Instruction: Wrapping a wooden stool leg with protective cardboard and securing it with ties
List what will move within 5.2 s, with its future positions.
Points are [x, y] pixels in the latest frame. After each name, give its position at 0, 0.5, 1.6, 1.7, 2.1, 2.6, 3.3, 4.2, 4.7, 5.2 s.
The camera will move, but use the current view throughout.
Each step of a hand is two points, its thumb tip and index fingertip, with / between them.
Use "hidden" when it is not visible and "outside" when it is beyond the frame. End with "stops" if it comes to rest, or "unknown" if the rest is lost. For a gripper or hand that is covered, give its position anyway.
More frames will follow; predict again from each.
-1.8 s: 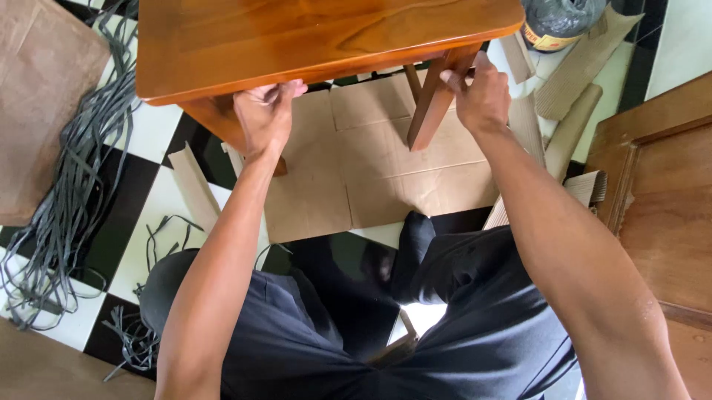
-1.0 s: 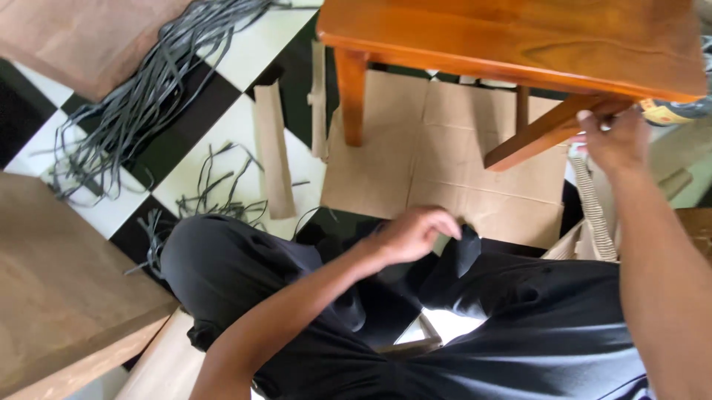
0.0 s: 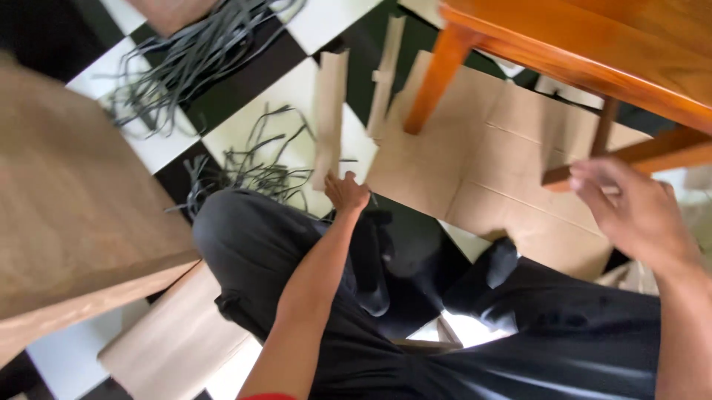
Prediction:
narrow corrugated cardboard strip: [329, 117] [312, 107] [690, 269] outside outside [702, 208] [703, 190] [692, 232] [665, 313] [550, 310]
wide corrugated cardboard strip: [615, 336] [615, 336] [615, 336] [615, 336] [615, 336] [615, 336] [615, 336] [615, 336] [615, 336] [629, 333]
left hand: [363, 184]/[355, 177] [336, 173]/[322, 169] [650, 263]/[682, 222] [674, 276]/[696, 241] [697, 241]/[686, 220] [670, 191]/[677, 173] [673, 166]/[671, 156] [682, 213]/[678, 200] [672, 266]/[657, 257] [567, 281]/[555, 272]
right hand: [577, 183]/[579, 168] [511, 173]/[510, 153] [702, 259]/[704, 253] outside outside [711, 196]/outside [692, 189]/outside [642, 302]/[664, 298] [610, 344]/[624, 346] [538, 314]/[552, 324]

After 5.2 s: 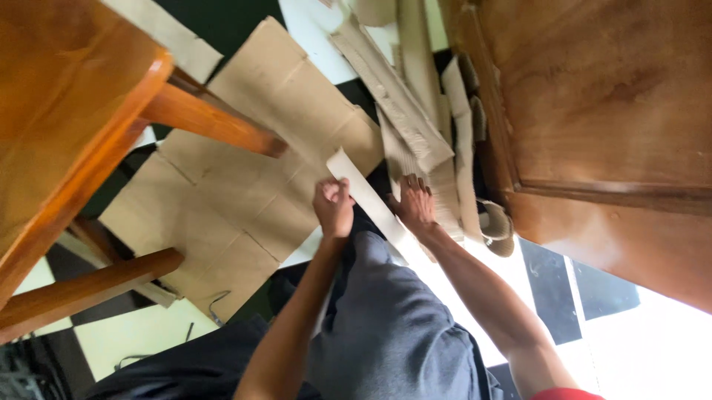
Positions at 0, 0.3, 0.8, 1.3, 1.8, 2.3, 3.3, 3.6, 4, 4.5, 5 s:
narrow corrugated cardboard strip: [373, 206] [403, 225] [371, 181] stops
wide corrugated cardboard strip: [403, 161] [367, 145] [226, 166] [163, 147] [155, 143] [145, 152] [144, 164] [146, 174] [162, 184] [188, 161] [173, 154]
left hand: [347, 178]/[338, 182] [361, 209]/[347, 197] [245, 178]/[222, 165] [201, 159]/[186, 158] [197, 153]/[173, 141] [226, 148]/[175, 134] [233, 165]/[176, 149] [216, 252]/[186, 236] outside unknown
right hand: [387, 196]/[403, 183] [408, 193]/[408, 180] [306, 148]/[299, 135] [229, 163]/[223, 110] [206, 159]/[204, 100] [207, 161]/[187, 116] [198, 167]/[186, 102] [200, 174]/[202, 83] [212, 149]/[200, 90] [211, 105]/[249, 80] [179, 98]/[200, 76]

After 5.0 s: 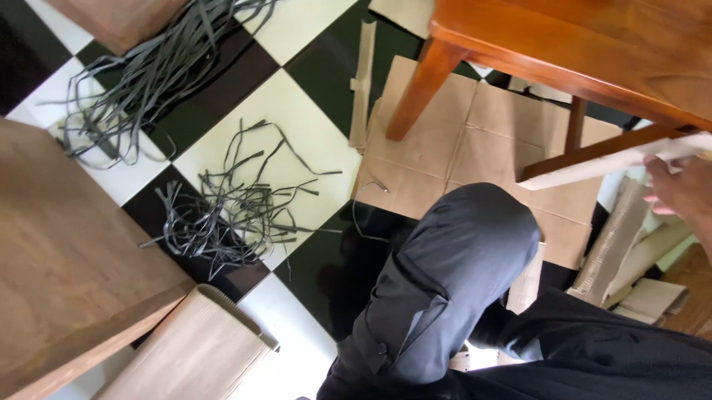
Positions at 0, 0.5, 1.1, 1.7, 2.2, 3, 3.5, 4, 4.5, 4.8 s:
wide corrugated cardboard strip: [606, 163] [607, 184] [626, 190] [637, 203] [666, 215] [656, 206] [644, 204] [655, 209] [666, 212] [652, 210]
black plastic tie: [356, 211] [364, 195] [402, 183] [630, 222] [672, 222] [670, 196] [665, 199] [670, 192] [670, 184] [663, 184]
left hand: [411, 382]/[397, 392] [363, 198]/[354, 189] [395, 172]/[393, 173] [646, 233]/[636, 221] [665, 201]/[649, 197] [652, 189]/[647, 188] [648, 159]/[645, 173] [647, 159]/[657, 165] [648, 163]/[661, 157] [642, 160]/[642, 163]
right hand: [652, 160]/[663, 168] [650, 183]/[643, 188] [684, 193]/[677, 211] [680, 197]/[677, 204] [700, 210]/[672, 214] [691, 192]/[692, 191] [665, 184]/[683, 174] [668, 189]/[686, 177] [680, 191]/[705, 189] [667, 188]/[685, 205]

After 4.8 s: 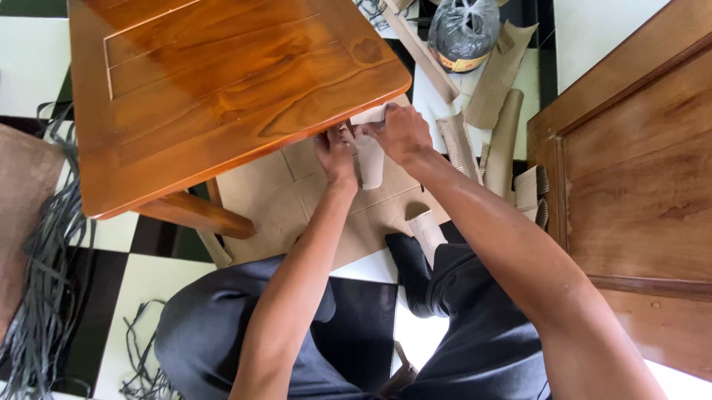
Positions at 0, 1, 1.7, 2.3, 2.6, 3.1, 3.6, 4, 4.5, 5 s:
left hand: [332, 124]/[335, 126] [351, 133]/[358, 131] [356, 140]/[360, 136] [362, 139]/[364, 136] [357, 134]/[358, 116] [359, 136]/[358, 134] [358, 135]/[362, 130] [360, 128]/[354, 132] [359, 127]/[358, 128] [364, 122]/[365, 130]
right hand: [358, 130]/[388, 124] [372, 141]/[375, 135] [368, 124]/[370, 121] [360, 132]/[354, 123] [358, 127]/[356, 127] [365, 126]/[362, 128] [368, 133]/[369, 129] [368, 135]/[368, 130] [368, 137]/[369, 133] [369, 140]/[370, 136]

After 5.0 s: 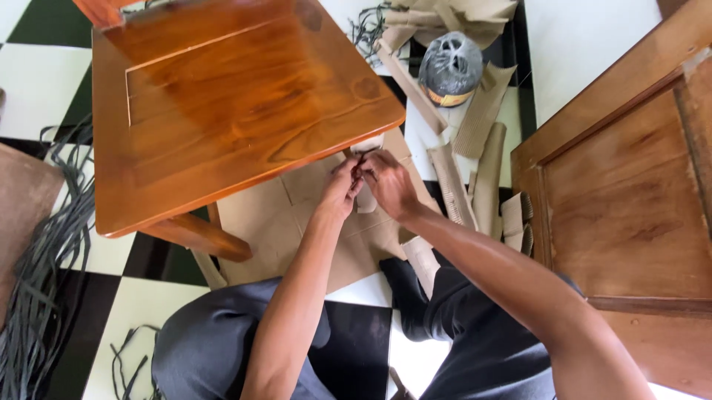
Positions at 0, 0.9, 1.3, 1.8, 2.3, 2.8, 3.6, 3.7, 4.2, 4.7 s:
left hand: [358, 155]/[358, 162] [341, 159]/[345, 161] [333, 157]/[346, 160] [334, 151]/[345, 151] [337, 150]/[346, 157] [364, 158]/[363, 159] [368, 161]/[364, 160] [366, 162]/[363, 161] [361, 161]/[360, 160] [362, 156]/[362, 160]
right hand: [362, 173]/[363, 169] [367, 165]/[369, 163] [383, 157]/[388, 161] [392, 154]/[393, 160] [382, 156]/[380, 160] [378, 161]/[374, 165] [380, 154]/[380, 158] [377, 158]/[377, 159] [373, 155]/[372, 152] [367, 157]/[363, 153]

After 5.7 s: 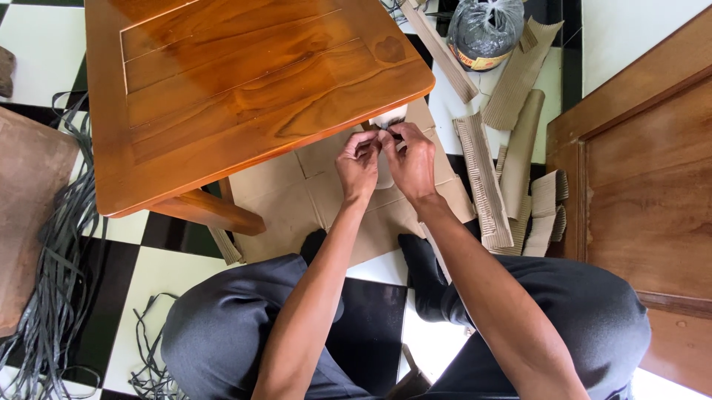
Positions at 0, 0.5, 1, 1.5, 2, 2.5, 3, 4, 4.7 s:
black plastic tie: [383, 130] [384, 130] [384, 132] [387, 126] [384, 109] stops
black plastic tie: [166, 293] [166, 293] [166, 293] [166, 293] [166, 293] [166, 293] [166, 293] [159, 309] [129, 353]
left hand: [381, 139]/[378, 133] [372, 134]/[371, 131] [367, 133]/[366, 133] [368, 136]/[364, 135] [387, 219]/[379, 203] outside [244, 365]/[239, 356] [215, 300]/[199, 309] [229, 360]/[207, 336]
right hand: [386, 133]/[386, 134] [396, 129]/[391, 140] [403, 133]/[394, 142] [409, 128]/[407, 132] [435, 113]/[433, 116] [422, 167]/[422, 166] [318, 274]/[319, 266] [185, 364]/[174, 355] [177, 336]/[177, 329]

